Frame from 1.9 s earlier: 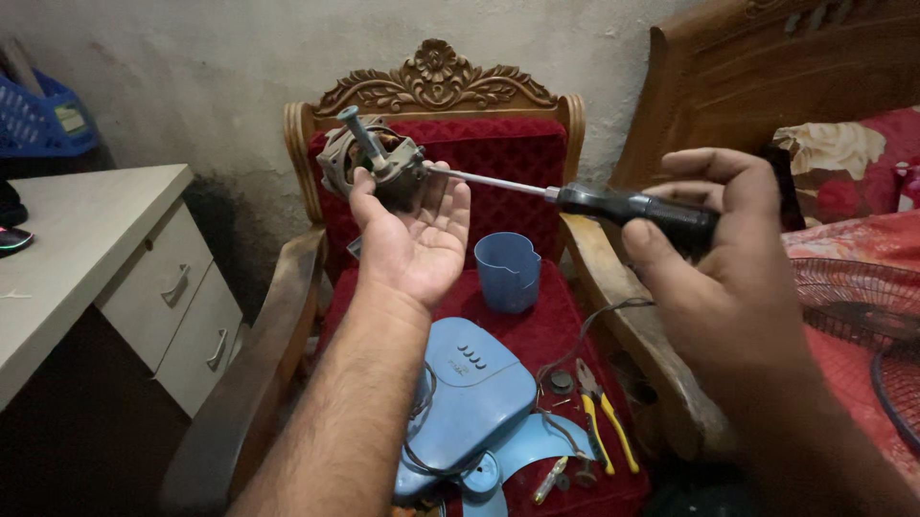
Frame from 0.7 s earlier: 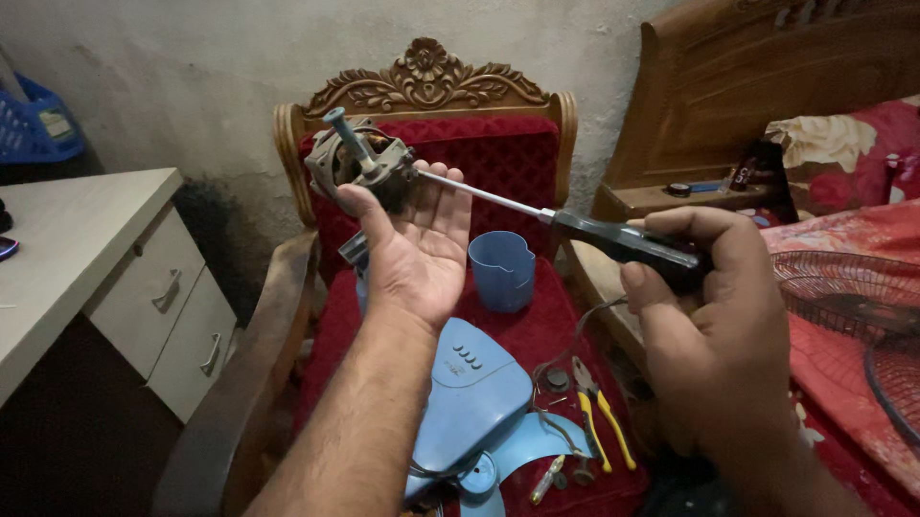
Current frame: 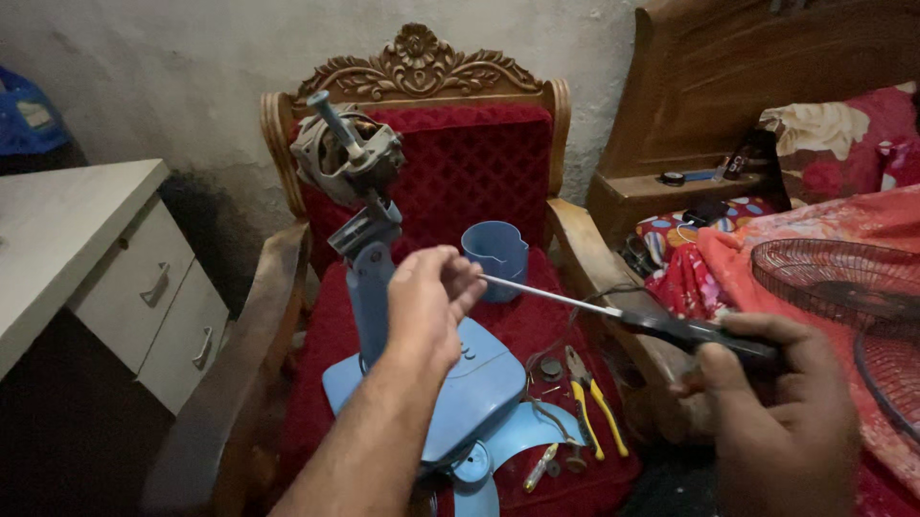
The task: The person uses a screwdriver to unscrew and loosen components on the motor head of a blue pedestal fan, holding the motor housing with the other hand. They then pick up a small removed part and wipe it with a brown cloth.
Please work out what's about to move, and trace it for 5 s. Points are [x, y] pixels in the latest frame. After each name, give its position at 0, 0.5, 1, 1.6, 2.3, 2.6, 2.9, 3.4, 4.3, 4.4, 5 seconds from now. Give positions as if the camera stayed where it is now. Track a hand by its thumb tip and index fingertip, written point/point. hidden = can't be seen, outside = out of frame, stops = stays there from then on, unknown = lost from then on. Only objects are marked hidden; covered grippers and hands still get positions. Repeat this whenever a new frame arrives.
black-handled screwdriver: [644, 322] [703, 364] [701, 369] [654, 304] [570, 161] [569, 155] [575, 164] [574, 170] stops
left hand: [447, 256]/[456, 257] [530, 393]/[524, 390] [531, 388]/[527, 380] [449, 358]/[443, 350] [388, 210]/[332, 102] [390, 214]/[373, 116] [404, 212]/[385, 130] [405, 214]/[380, 133] stops
right hand: [713, 353]/[734, 327] [771, 389]/[785, 375] [770, 391]/[781, 378] [733, 318]/[735, 309] [650, 160]/[668, 146] [646, 152]/[667, 136] [650, 159]/[674, 142] [650, 170]/[669, 154] [658, 172]/[673, 152] [658, 171]/[673, 152] [654, 180]/[668, 162]

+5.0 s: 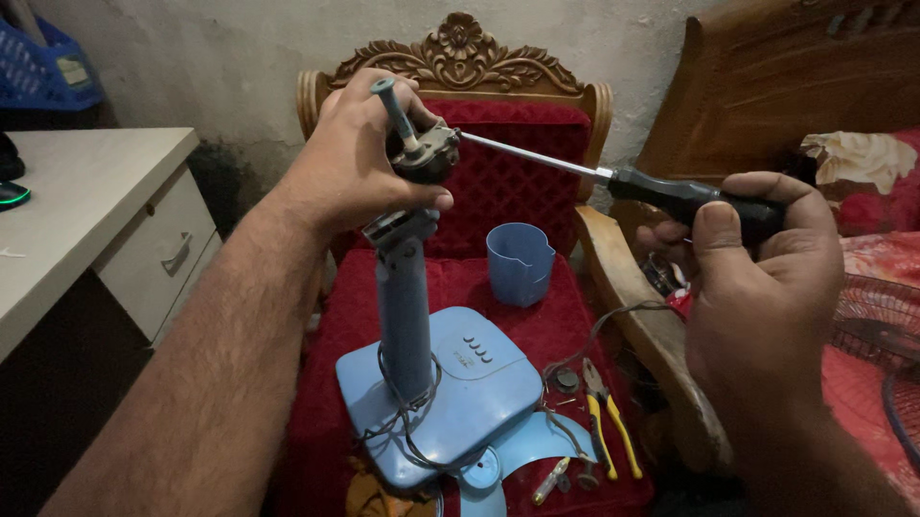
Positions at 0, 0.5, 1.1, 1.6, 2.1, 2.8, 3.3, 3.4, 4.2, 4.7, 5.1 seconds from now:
black-handled screwdriver: [628, 182] [630, 186] [631, 192] [633, 175] [640, 157] [632, 162] [632, 165] [638, 156] [631, 166] [641, 160] [639, 159]
left hand: [443, 213]/[426, 126] [444, 214]/[427, 127] [443, 214]/[427, 128] [445, 212]/[427, 127] [447, 211]/[430, 132] [445, 209]/[443, 122] stops
right hand: [715, 199]/[731, 181] [714, 203]/[732, 185] [723, 195]/[717, 191] [730, 163]/[716, 193] [700, 178]/[720, 148] [756, 122]/[760, 114] [743, 144]/[757, 120] [741, 147]/[762, 118] [759, 132]/[764, 126] [752, 129]/[752, 128] [749, 131]/[765, 113]

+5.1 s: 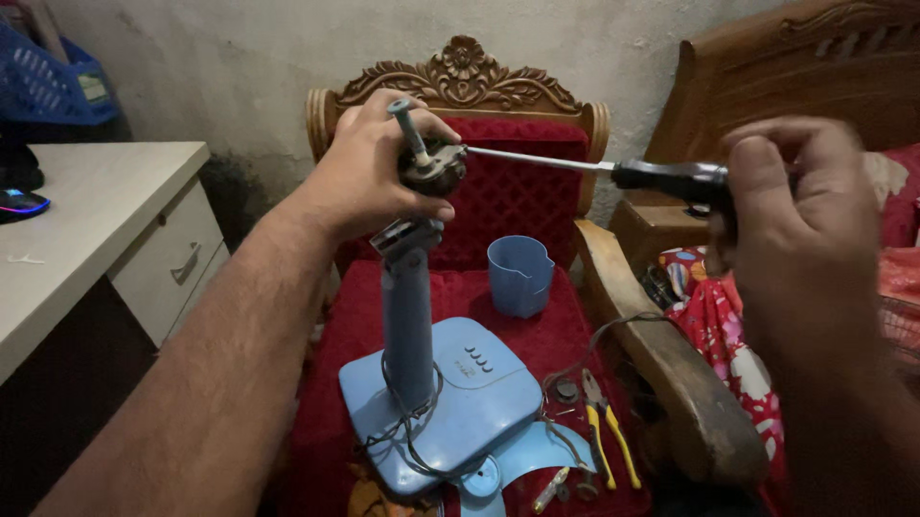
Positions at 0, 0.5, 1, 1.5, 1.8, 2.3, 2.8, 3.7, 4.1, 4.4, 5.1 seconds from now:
black-handled screwdriver: [632, 174] [640, 168] [639, 168] [628, 173] [632, 171] [627, 183] [638, 183] [667, 319] [643, 392] [689, 415] [693, 449]
small metal screw: [466, 149] [467, 151] [466, 150] [462, 148] [464, 149] [462, 150] [464, 150] [515, 234] [501, 317] hidden hidden
left hand: [443, 224]/[451, 140] [443, 227]/[453, 142] [443, 223]/[451, 141] [441, 223]/[449, 141] [441, 222]/[449, 141] [442, 225]/[448, 142] [439, 223]/[449, 143] [471, 291]/[457, 271] [493, 307]/[505, 298] [527, 356]/[525, 356] [554, 401]/[548, 389]
right hand: [733, 149]/[748, 133] [724, 179]/[766, 130] [717, 176]/[766, 131] [716, 180]/[749, 134] [712, 186]/[764, 112] [704, 188]/[725, 149] [701, 207]/[734, 154] [733, 354]/[733, 338] [711, 428]/[715, 410] [746, 450]/[752, 437] [747, 484]/[755, 473]

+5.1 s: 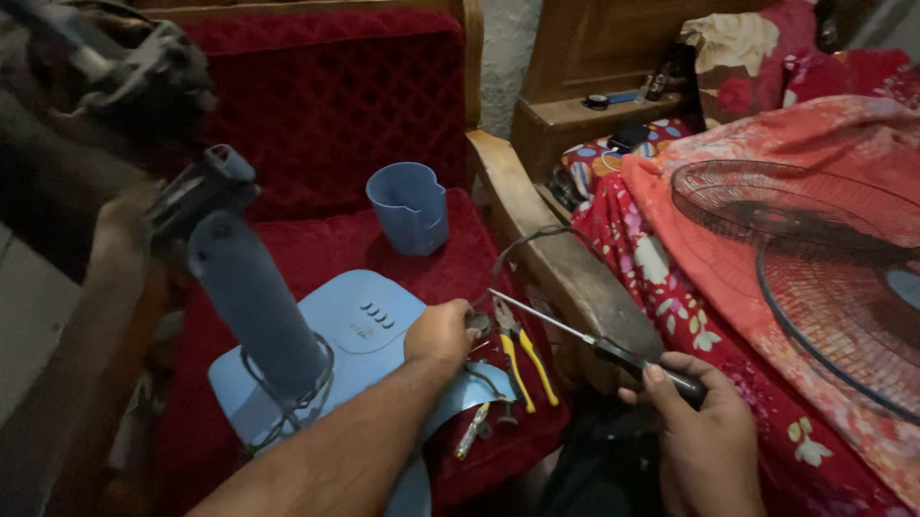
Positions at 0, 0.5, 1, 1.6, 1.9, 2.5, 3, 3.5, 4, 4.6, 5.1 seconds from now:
black-handled screwdriver: [607, 349] [496, 319] [449, 300] [451, 303] [444, 309] [416, 334] stops
fan gearbox with blue knob: [141, 86] [141, 86] [141, 86] [141, 86] [141, 86] [163, 86] [248, 93] [365, 243] [411, 344] [297, 411] [181, 432]
left hand: [474, 334]/[467, 322] [455, 402]/[445, 383] [626, 484]/[618, 443] [634, 489]/[625, 464] [589, 443]/[579, 432] [109, 37]/[78, 20] [159, 37]/[103, 12] [300, 258]/[312, 247] [421, 366]/[398, 285] [262, 380]/[321, 350] [142, 410]/[203, 373]
right hand: [653, 374]/[660, 361] [526, 332]/[530, 327] [474, 317]/[470, 297] [460, 329]/[472, 294] [424, 267]/[451, 239] [214, 116]/[256, 27] [287, 111]/[313, 67] [451, 200]/[378, 195] [453, 332]/[433, 288] [466, 378]/[458, 345] [387, 468]/[375, 447]

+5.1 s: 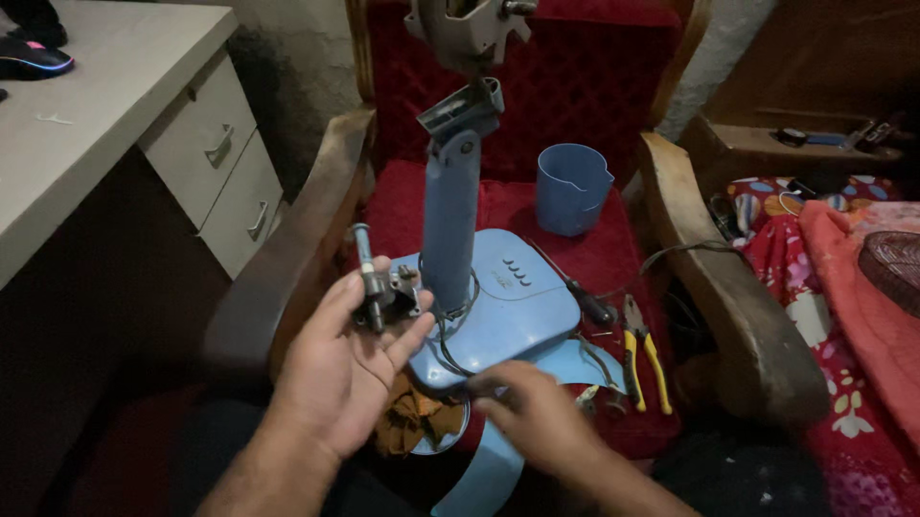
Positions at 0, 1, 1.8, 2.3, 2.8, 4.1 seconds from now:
fan gearbox with blue knob: [387, 294] [466, 280] [519, 251] [526, 243] [533, 235] [500, 269]
brown cloth: [414, 416] [566, 250] [682, 238] [583, 222] [667, 215] [665, 248]
left hand: [350, 273]/[387, 265] [431, 250]/[471, 242] [482, 199]/[551, 216] [503, 209]/[549, 202] [495, 198]/[558, 191] [466, 222]/[520, 220]
right hand: [484, 407]/[478, 387] [579, 230]/[557, 215] [660, 223]/[638, 188] [575, 234]/[573, 223] [617, 226]/[615, 198] [874, 202]/[834, 198]

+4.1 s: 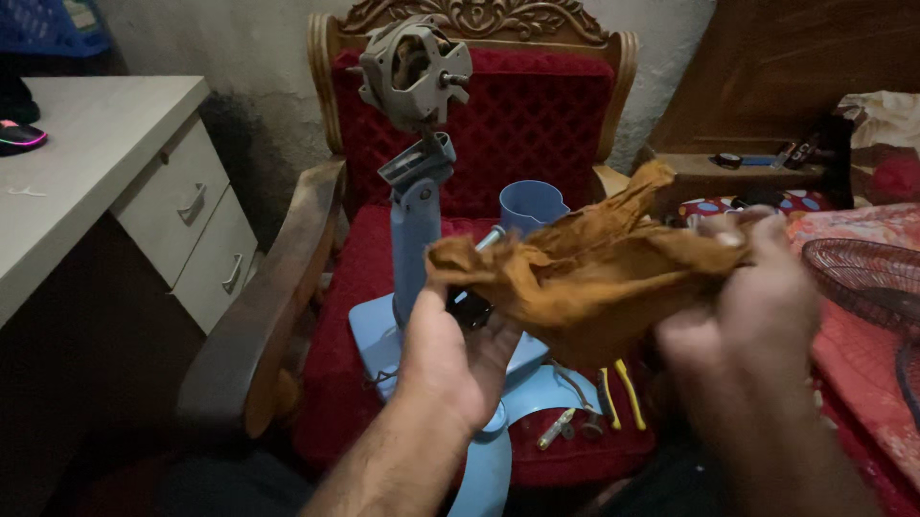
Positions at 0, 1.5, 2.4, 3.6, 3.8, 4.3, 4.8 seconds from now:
fan gearbox with blue knob: [471, 302] [446, 334] [450, 340] [476, 323] [474, 325] [476, 330] [483, 328]
brown cloth: [589, 273] [495, 317] stops
small yellow and clear tester screwdriver: [556, 428] [556, 428] hidden [585, 296] [584, 304] [582, 314] [566, 333]
left hand: [432, 260]/[483, 254] [406, 301]/[456, 323] [414, 307]/[461, 324] [443, 272]/[495, 305] [445, 278]/[493, 313] [459, 282]/[487, 321] [472, 290]/[489, 339]
right hand: [785, 217]/[752, 216] [589, 375]/[603, 360] [546, 437]/[539, 430] [623, 285]/[609, 265] [618, 300]/[609, 277] [611, 308]/[601, 292] [603, 317]/[596, 331]

